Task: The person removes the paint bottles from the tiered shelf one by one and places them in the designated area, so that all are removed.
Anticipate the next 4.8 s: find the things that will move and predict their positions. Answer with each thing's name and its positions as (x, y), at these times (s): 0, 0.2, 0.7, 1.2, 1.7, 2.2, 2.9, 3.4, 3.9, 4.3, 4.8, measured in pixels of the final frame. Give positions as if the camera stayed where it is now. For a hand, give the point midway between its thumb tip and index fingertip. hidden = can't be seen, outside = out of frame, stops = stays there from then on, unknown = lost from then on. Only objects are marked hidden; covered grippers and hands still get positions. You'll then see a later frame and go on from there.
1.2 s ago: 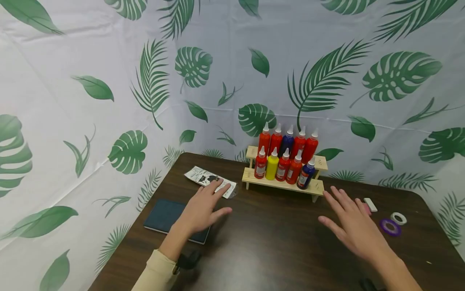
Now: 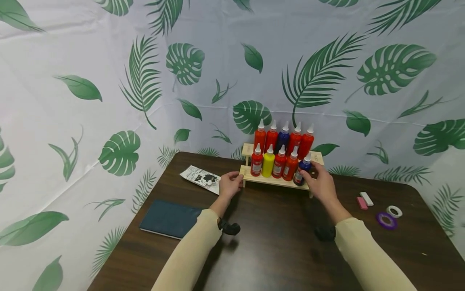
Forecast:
blue paint bottle: (302, 171) (302, 171) (316, 182) (332, 202) stops
orange-red paint bottle: (291, 166) (291, 166) (291, 166) (291, 166) (291, 166) (291, 166) (291, 166) (291, 166) (302, 174) (329, 206) (342, 218)
right hand: (308, 165) (308, 165) (324, 178) (339, 199) (337, 201) (340, 177) (298, 159) (297, 161) (307, 168) (337, 203) (350, 215)

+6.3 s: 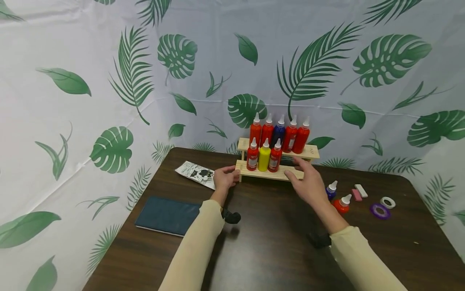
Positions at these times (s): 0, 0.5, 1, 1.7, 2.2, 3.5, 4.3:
red paint bottle: (275, 158) (275, 158) (275, 158) (299, 181) (339, 224) (346, 226) (346, 226)
right hand: (292, 163) (280, 152) (280, 152) (306, 177) (347, 220) (346, 198) (269, 150)

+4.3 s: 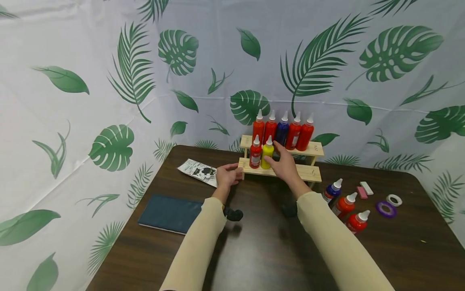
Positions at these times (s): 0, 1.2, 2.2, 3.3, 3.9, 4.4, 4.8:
yellow paint bottle: (267, 154) (294, 187) (368, 249) (359, 248) stops
right hand: (272, 148) (300, 180) (377, 242) (385, 222) (276, 163) (258, 149) (260, 150)

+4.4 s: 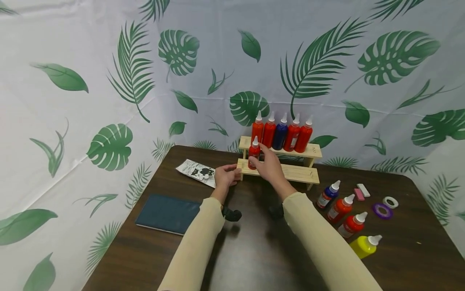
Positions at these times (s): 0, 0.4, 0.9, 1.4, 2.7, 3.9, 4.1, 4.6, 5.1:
red paint bottle: (254, 154) (256, 156) (282, 176) (308, 194) stops
red paint bottle: (304, 137) (304, 137) (304, 137) (304, 137) (304, 137) (305, 137) (306, 138) (320, 145) (327, 200)
right hand: (257, 150) (259, 151) (286, 170) (313, 189) (322, 167) (309, 130) (312, 129) (330, 136) (336, 194)

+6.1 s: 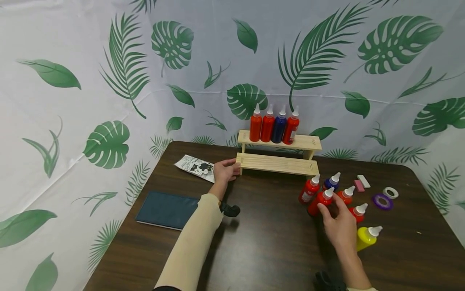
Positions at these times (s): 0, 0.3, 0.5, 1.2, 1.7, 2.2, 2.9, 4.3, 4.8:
red paint bottle: (291, 128) (291, 128) (291, 128) (291, 128) (291, 128) (291, 128) (298, 143) (332, 218) (332, 217)
right hand: (327, 197) (327, 197) (327, 198) (334, 160) (301, 124) (296, 121) (307, 134) (339, 216) (340, 215)

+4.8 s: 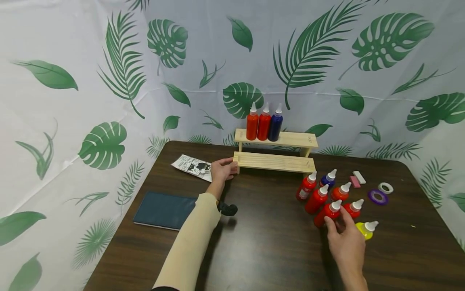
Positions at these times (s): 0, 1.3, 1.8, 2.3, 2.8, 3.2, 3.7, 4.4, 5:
blue paint bottle: (275, 125) (275, 125) (275, 125) (277, 128) (277, 163) (296, 205) (327, 233) (336, 229) (336, 229)
right hand: (336, 211) (287, 124) (279, 116) (279, 122) (280, 160) (302, 201) (336, 228) (344, 226) (347, 225)

